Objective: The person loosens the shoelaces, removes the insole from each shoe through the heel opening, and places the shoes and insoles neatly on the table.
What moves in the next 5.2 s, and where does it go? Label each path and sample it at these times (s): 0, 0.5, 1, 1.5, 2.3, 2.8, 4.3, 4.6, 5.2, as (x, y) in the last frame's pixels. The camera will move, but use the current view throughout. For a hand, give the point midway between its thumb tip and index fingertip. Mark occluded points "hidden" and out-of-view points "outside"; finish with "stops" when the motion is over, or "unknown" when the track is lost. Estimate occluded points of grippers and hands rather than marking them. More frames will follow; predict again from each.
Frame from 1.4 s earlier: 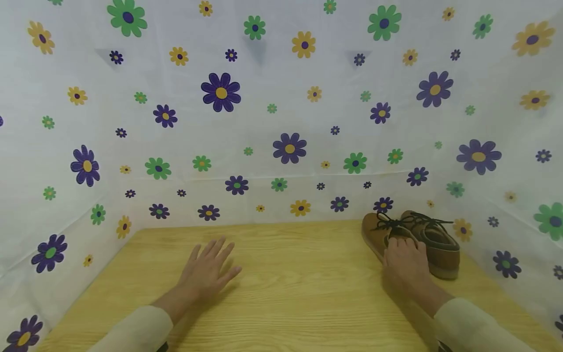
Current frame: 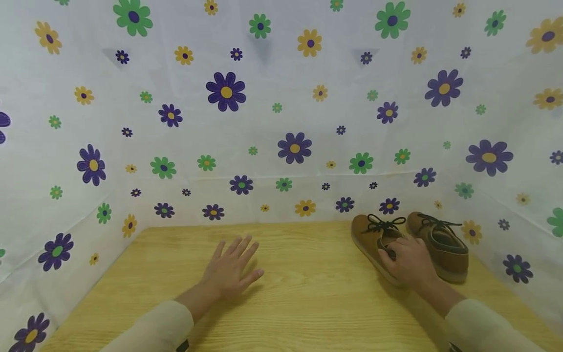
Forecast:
brown leather shoe with dark laces: (381, 247) (374, 252) (370, 252) (362, 253) (351, 255) (347, 256) (325, 261) (320, 263) (311, 266)
right hand: (369, 247) (362, 251) (359, 254) (351, 255) (341, 257) (335, 257) (309, 262) (302, 263) (292, 268)

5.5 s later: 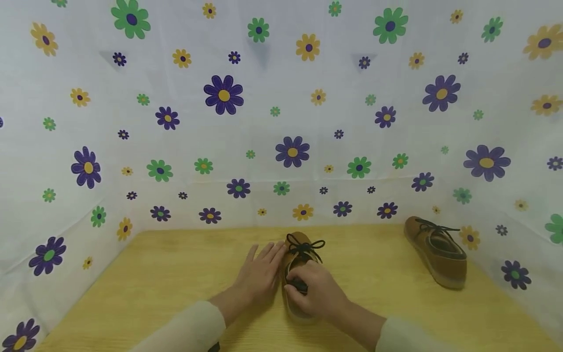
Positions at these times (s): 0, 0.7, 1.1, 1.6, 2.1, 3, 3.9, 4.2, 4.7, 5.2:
left hand: (275, 250) (269, 255) (268, 259) (267, 263) (268, 260) (266, 266) (263, 269) (267, 255) stops
right hand: (279, 276) (306, 254) (304, 265) (310, 266) (312, 266) (315, 274) (312, 269) (303, 257) (305, 257) (311, 263)

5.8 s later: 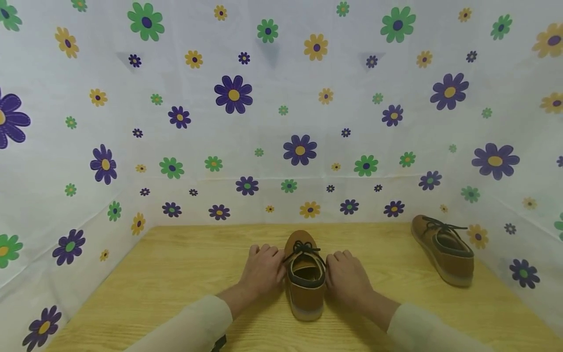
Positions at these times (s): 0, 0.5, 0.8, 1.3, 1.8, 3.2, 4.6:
left hand: (274, 254) (274, 257) (275, 258) (273, 262) (271, 266) (281, 253) (274, 257)
right hand: (319, 262) (320, 268) (320, 269) (322, 275) (322, 280) (310, 253) (323, 263)

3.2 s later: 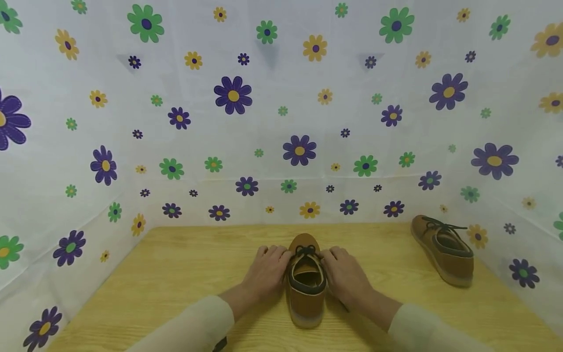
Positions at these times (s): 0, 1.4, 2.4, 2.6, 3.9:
left hand: (281, 253) (274, 258) (265, 273) (265, 267) (292, 251)
right hand: (310, 253) (323, 263) (331, 276) (326, 265) (303, 253)

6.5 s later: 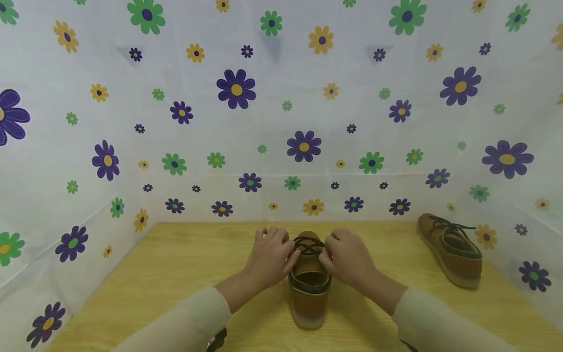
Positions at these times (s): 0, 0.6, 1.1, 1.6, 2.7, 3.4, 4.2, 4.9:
left hand: (285, 247) (290, 242) (287, 241) (278, 245) (279, 235) (257, 242) (227, 252) (247, 245)
right hand: (318, 248) (309, 243) (314, 243) (314, 243) (317, 242) (338, 245) (360, 255) (343, 248)

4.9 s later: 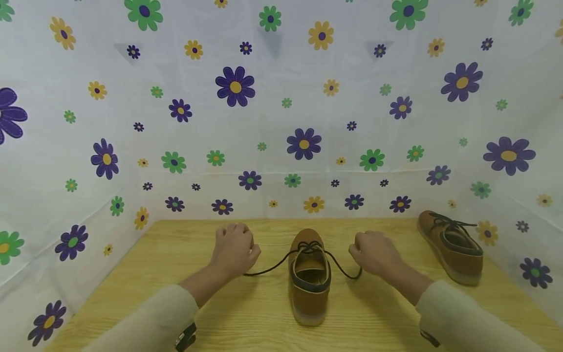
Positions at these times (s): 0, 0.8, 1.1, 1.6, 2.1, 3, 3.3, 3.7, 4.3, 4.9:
brown leather shoe with dark laces: (310, 276) (310, 276) (310, 277) (311, 277) (311, 278) (310, 286) stops
left hand: (247, 243) (287, 240) (281, 241) (292, 244) (298, 261) (286, 256) (282, 255) (280, 260) (286, 256) (287, 258)
right hand: (344, 246) (313, 248) (320, 246) (315, 246) (320, 257) (329, 260) (328, 256) (313, 256) (311, 262) (309, 264)

